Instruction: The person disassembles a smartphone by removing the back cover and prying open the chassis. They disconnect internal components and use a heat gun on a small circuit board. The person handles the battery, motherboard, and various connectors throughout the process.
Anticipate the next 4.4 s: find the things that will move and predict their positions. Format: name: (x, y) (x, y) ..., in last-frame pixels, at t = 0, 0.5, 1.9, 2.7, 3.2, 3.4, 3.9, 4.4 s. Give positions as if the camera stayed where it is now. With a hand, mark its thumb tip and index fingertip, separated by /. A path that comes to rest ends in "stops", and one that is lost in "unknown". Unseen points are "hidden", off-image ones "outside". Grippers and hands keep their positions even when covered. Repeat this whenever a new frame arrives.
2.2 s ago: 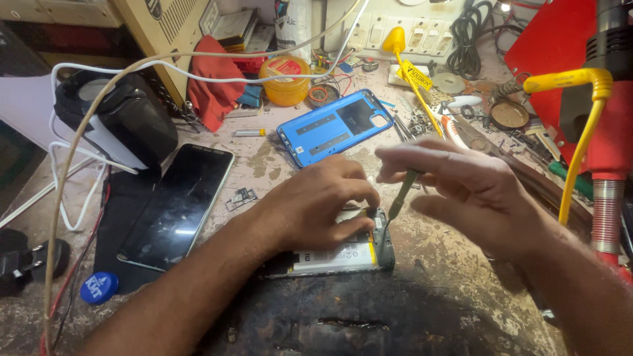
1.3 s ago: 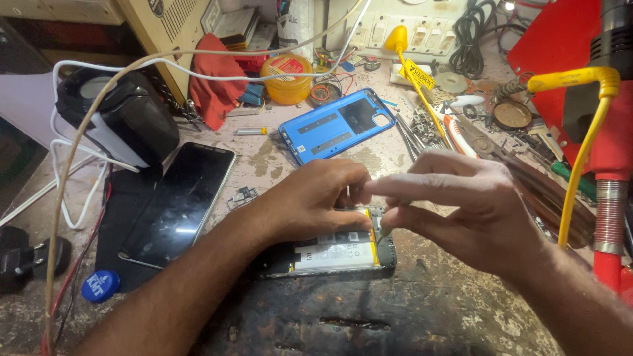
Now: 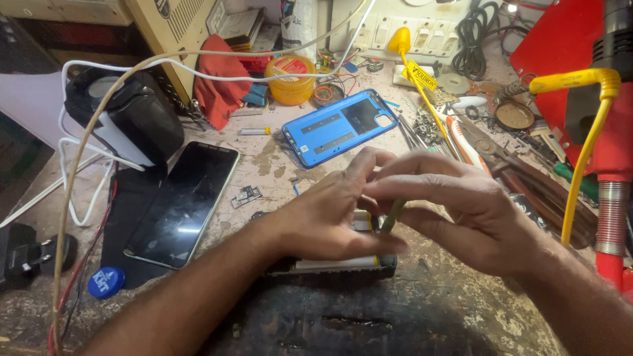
green precision screwdriver: (394, 212) (391, 209) (406, 204) (414, 201) (412, 206) (405, 211) stops
small black phone speaker cover: (388, 257) (387, 244) (386, 247) (387, 253) (385, 251) (389, 258) (385, 240) (387, 240)
left hand: (398, 259)/(398, 169) (373, 231)/(379, 171) (346, 243)/(394, 223) (391, 232)/(401, 143) (401, 234)/(401, 142) (397, 244)/(400, 146) (357, 221)/(350, 198) (333, 170)/(325, 150)
right hand: (406, 221)/(383, 195) (392, 231)/(372, 185) (416, 200)/(395, 156) (406, 226)/(397, 188) (397, 215)/(379, 189) (395, 232)/(381, 210) (420, 215)/(398, 208) (418, 212)/(394, 191)

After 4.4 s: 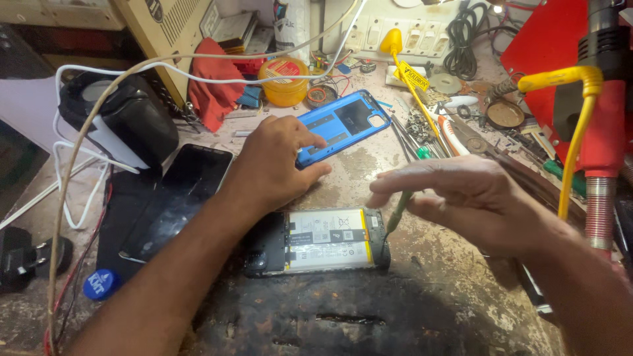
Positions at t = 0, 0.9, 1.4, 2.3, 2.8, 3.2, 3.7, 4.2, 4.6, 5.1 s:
opened smartphone with exposed battery: (316, 241) (316, 241) (322, 240) (311, 150) (306, 145) (350, 202) (335, 242) (332, 238) stops
green precision screwdriver: (400, 208) (399, 213) (400, 208) (436, 136) (449, 140) (462, 125) (410, 194) (418, 195) (401, 209) (399, 217)
blue phone back cover: (333, 129) (339, 157) (340, 150) stops
small black phone speaker cover: (379, 237) (379, 237) (382, 235) hidden hidden (410, 191) (393, 227) (389, 227) (386, 225) (385, 223)
left hand: (327, 170)/(319, 150) (313, 187)/(302, 172) (323, 284)/(339, 227) (295, 148)/(296, 141) (320, 114)/(315, 137) (332, 215)/(354, 188) (313, 279)/(362, 221) (320, 275)/(361, 223) (357, 273)/(379, 151) (351, 273)/(365, 161)
right hand: (409, 210)/(385, 189) (409, 205)/(386, 197) (398, 192)/(380, 172) (453, 116)/(459, 77) (460, 109)/(477, 73) (488, 92)/(511, 55) (413, 168)/(404, 134) (415, 175)/(405, 143) (395, 191)/(386, 166) (391, 203)/(383, 183)

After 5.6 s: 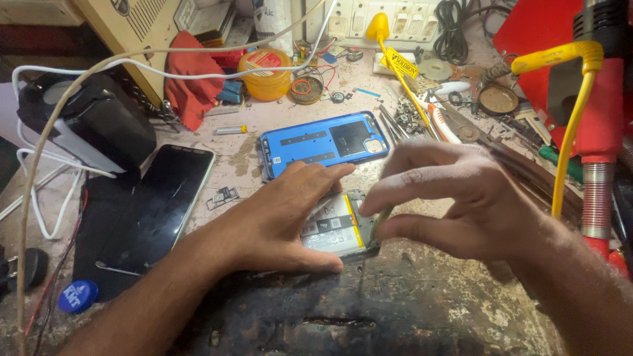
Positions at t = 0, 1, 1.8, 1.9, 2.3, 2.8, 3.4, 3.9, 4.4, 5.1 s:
left hand: (334, 271)/(350, 164) (334, 272)/(349, 170) (335, 272)/(350, 175) stops
right hand: (381, 240)/(368, 215) (387, 214)/(373, 198) (380, 209)/(348, 178) (386, 205)/(353, 165) (376, 221)/(361, 212) (391, 192)/(367, 169) (392, 214)/(385, 194) (401, 211)/(378, 192) (401, 203)/(370, 188) (396, 220)/(379, 208)

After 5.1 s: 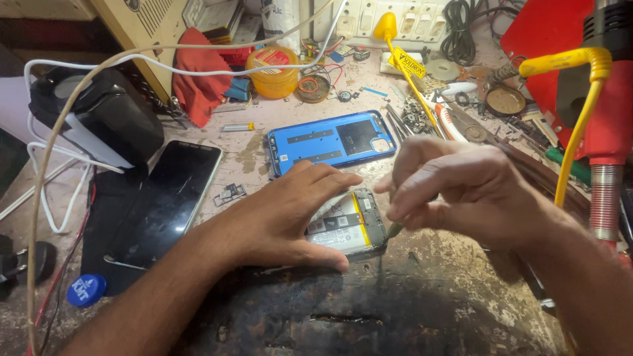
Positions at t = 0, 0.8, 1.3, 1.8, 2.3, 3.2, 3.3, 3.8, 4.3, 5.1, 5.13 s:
opened smartphone with exposed battery: (316, 229) (318, 229) (317, 231) (295, 196) (286, 150) (307, 162) (314, 163) (303, 143) (330, 140) (299, 118) (298, 122)
green precision screwdriver: (398, 223) (397, 213) (396, 186) (425, 155) (421, 122) (395, 125) (398, 121) (444, 78) (407, 104) (433, 93) (432, 91)
small black phone speaker cover: (373, 218) (374, 216) (373, 219) hidden hidden hidden hidden hidden hidden (327, 48) (318, 47)
left hand: (341, 272)/(357, 179) (342, 272)/(357, 180) (332, 280)/(348, 188) (304, 208)/(300, 196) (287, 107)/(289, 129) (331, 116)/(321, 141) (354, 135)/(340, 147) (342, 132)/(318, 125) (348, 166)/(352, 88) (310, 107)/(339, 91) (308, 112)/(345, 99)
right hand: (407, 220)/(390, 207) (400, 228)/(380, 198) (413, 174)/(393, 145) (422, 132)/(410, 101) (419, 124)/(420, 93) (391, 139)/(378, 90) (394, 130)/(386, 82) (445, 101)/(448, 48) (420, 130)/(404, 78) (431, 106)/(420, 75) (431, 104)/(420, 78)

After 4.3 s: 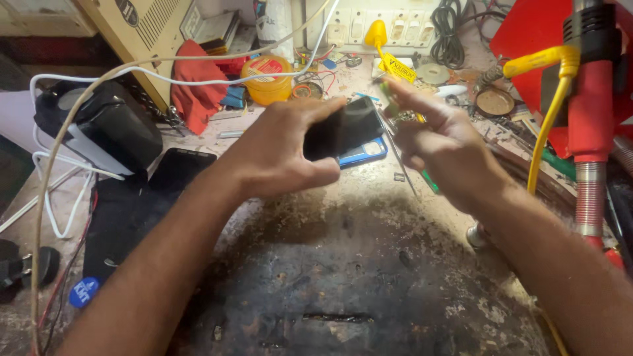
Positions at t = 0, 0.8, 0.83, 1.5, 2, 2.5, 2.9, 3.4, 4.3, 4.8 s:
opened smartphone with exposed battery: (316, 143) (286, 123) (284, 127) (332, 210) (327, 245) (319, 223) (320, 230) (327, 240) (335, 240) (335, 237)
green precision screwdriver: (393, 107) (417, 96) (416, 94) (407, 143) (410, 125) (397, 159) (393, 178) (393, 185) (414, 146) (438, 108)
small black phone speaker cover: hidden (310, 55) (301, 55) (346, 140) (384, 195) (359, 161) (359, 165) (359, 167) (368, 173) (376, 177)
left hand: (334, 168)/(337, 93) (293, 112)/(325, 96) (292, 117)/(331, 103) (321, 172)/(379, 165) (340, 212)/(393, 233) (325, 183)/(383, 197) (331, 191)/(379, 204) (337, 201)/(383, 203) (336, 207)/(386, 180) (336, 208)/(392, 176)
right hand: (405, 132)/(389, 82) (415, 109)/(405, 79) (415, 107)/(404, 81) (379, 153)/(377, 136) (392, 132)/(394, 128) (374, 180)/(374, 156) (378, 187)/(367, 158) (366, 186)/(364, 163) (392, 159)/(383, 143) (434, 104)/(440, 80)

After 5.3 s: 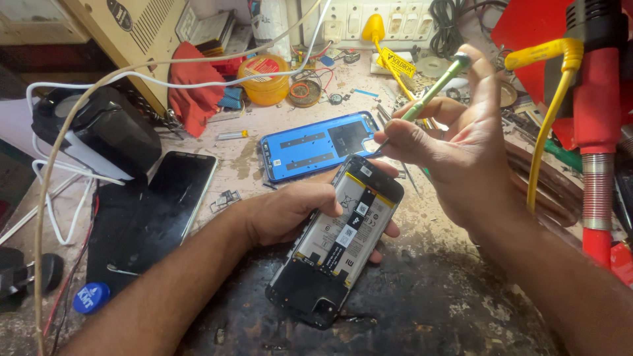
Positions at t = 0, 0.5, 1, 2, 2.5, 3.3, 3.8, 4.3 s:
green precision screwdriver: (420, 104) (414, 109) (414, 111) (403, 115) (398, 121) (411, 110) (394, 131) (390, 135)
small black phone speaker cover: (376, 178) (377, 180) (376, 180) (381, 181) (387, 188) (415, 241) stops
left hand: (338, 210)/(394, 178) (340, 211)/(390, 187) (341, 210)/(388, 186) (345, 210)/(394, 189) (339, 208)/(394, 190) (339, 189)/(382, 187) (343, 190)/(383, 188) (346, 196)/(366, 168)
right hand: (397, 127)/(461, 48) (379, 134)/(448, 59) (381, 133)/(442, 67) (382, 133)/(427, 69) (386, 135)/(410, 74) (392, 153)/(380, 145) (381, 160)/(364, 161) (367, 178)/(361, 167)

